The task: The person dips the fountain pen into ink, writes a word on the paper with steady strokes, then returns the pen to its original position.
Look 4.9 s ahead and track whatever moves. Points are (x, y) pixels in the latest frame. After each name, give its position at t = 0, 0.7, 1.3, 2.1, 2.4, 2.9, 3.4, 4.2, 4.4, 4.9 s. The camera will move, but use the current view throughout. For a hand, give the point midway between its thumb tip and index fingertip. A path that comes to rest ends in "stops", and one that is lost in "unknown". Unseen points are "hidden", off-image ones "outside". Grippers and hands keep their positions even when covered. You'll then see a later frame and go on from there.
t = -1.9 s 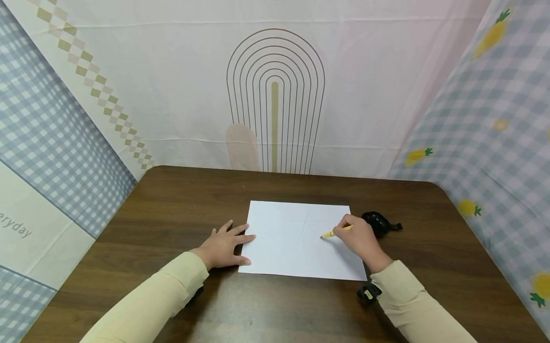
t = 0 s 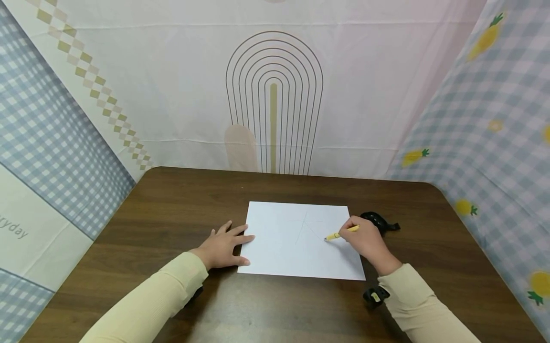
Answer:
yellow fountain pen: (342, 233) (346, 228) (354, 224) (369, 221) (374, 220) (381, 220) (387, 221) (390, 222) (394, 224) (400, 228)
right hand: (344, 232) (349, 227) (356, 222) (370, 218) (375, 217) (382, 217) (388, 220) (394, 223) (397, 225) (405, 231)

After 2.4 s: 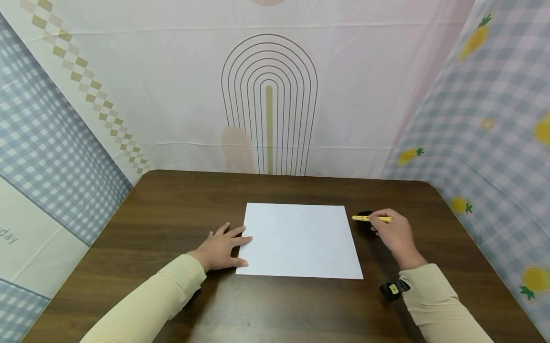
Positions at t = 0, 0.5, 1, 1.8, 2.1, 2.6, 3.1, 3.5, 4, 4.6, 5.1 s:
yellow fountain pen: (371, 218) (378, 218) (384, 219) (387, 221) (391, 222) (397, 226) (398, 228) (399, 229) stops
right hand: (372, 216) (379, 216) (385, 218) (390, 221) (394, 224) (401, 229) (403, 232) (405, 232) (405, 233) (403, 236) (402, 237)

